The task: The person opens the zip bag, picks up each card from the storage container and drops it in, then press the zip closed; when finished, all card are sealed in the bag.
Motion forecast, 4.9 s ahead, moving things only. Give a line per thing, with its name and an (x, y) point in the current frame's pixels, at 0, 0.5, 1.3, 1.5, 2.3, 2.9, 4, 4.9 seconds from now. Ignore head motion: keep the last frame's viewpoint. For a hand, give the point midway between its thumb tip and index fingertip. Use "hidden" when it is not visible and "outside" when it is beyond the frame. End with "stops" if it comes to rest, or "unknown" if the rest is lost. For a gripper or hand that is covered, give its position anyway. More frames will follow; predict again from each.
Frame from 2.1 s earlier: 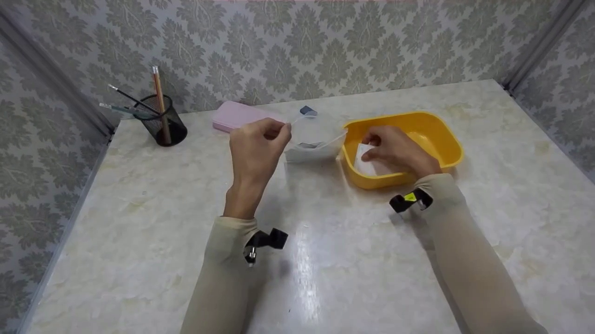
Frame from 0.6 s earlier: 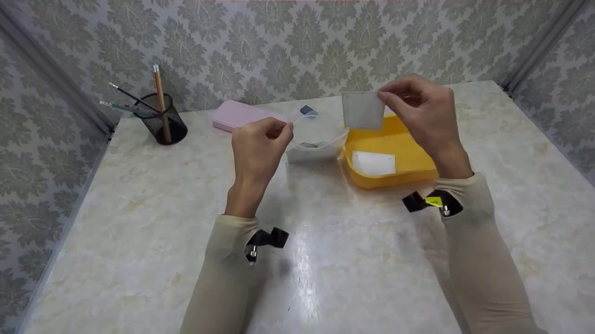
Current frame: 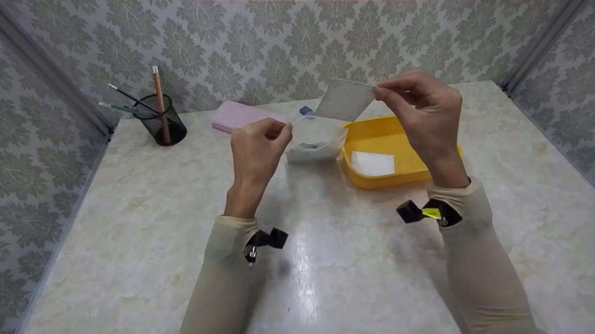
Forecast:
white square card: (345, 100) (331, 106) (320, 129) (317, 132) (318, 129) (319, 132) (320, 126) (319, 135)
right hand: (373, 89) (360, 97) (335, 117) (332, 119) (333, 118) (335, 117) (339, 112) (330, 121)

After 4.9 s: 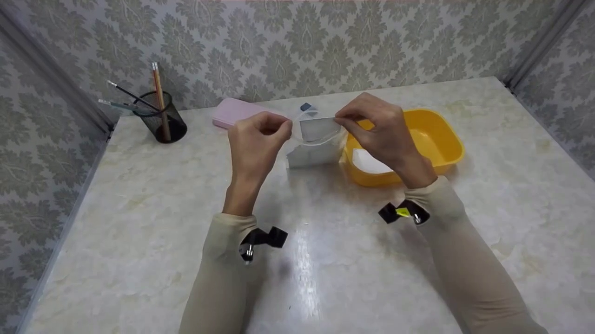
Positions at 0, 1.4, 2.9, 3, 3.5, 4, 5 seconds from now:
white square card: (374, 161) (374, 161) (376, 153) (377, 149) (374, 123) (362, 97) (345, 96)
right hand: (332, 118) (355, 145) (362, 135) (362, 130) (369, 103) (379, 87) (374, 85)

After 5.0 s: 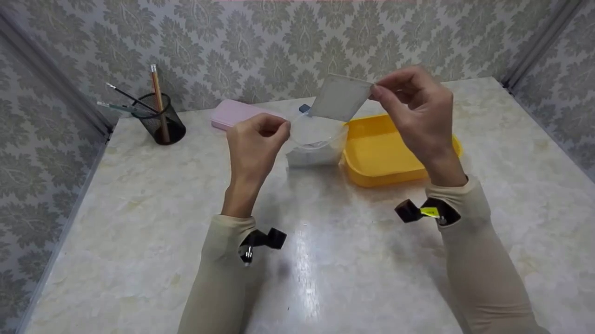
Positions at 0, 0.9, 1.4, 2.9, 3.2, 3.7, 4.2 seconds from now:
white square card: (340, 98) (331, 104) (322, 124) hidden hidden hidden hidden
right hand: (371, 87) (362, 93) (342, 109) (335, 125) (339, 117) (335, 114) (321, 117)

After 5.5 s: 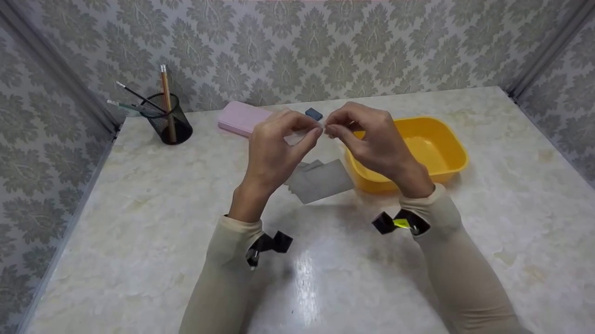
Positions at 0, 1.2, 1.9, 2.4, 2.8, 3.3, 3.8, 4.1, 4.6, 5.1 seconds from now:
clear plastic zip bag: (311, 162) (317, 162) (336, 158) (342, 151) (346, 147) (348, 144) (349, 144) (349, 144) (343, 142) (336, 136)
left hand: (313, 127) (312, 124) (308, 130) (302, 136) (299, 135) (295, 134) (293, 136) (291, 136) (287, 131) (301, 143)
right hand: (322, 130) (319, 126) (333, 119) (343, 111) (353, 105) (359, 100) (362, 98) (361, 99) (360, 99) (367, 96)

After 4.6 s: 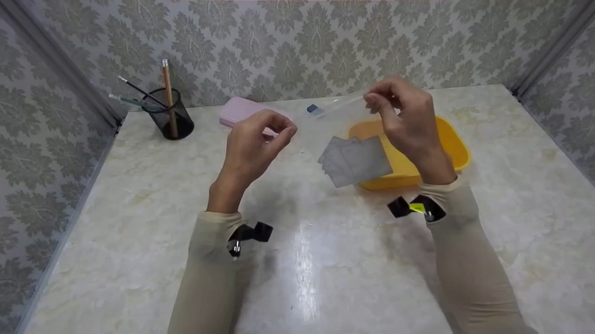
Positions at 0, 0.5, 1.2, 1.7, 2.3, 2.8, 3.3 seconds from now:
clear plastic zip bag: (344, 138) (338, 132) (294, 132) (280, 154) (283, 174) (289, 181) (288, 182)
left hand: (288, 127) (302, 139) (262, 135) (247, 145) (253, 167) (255, 174) (254, 174)
right hand: (362, 95) (369, 92) (322, 121) (305, 148) (306, 165) (309, 170) (308, 172)

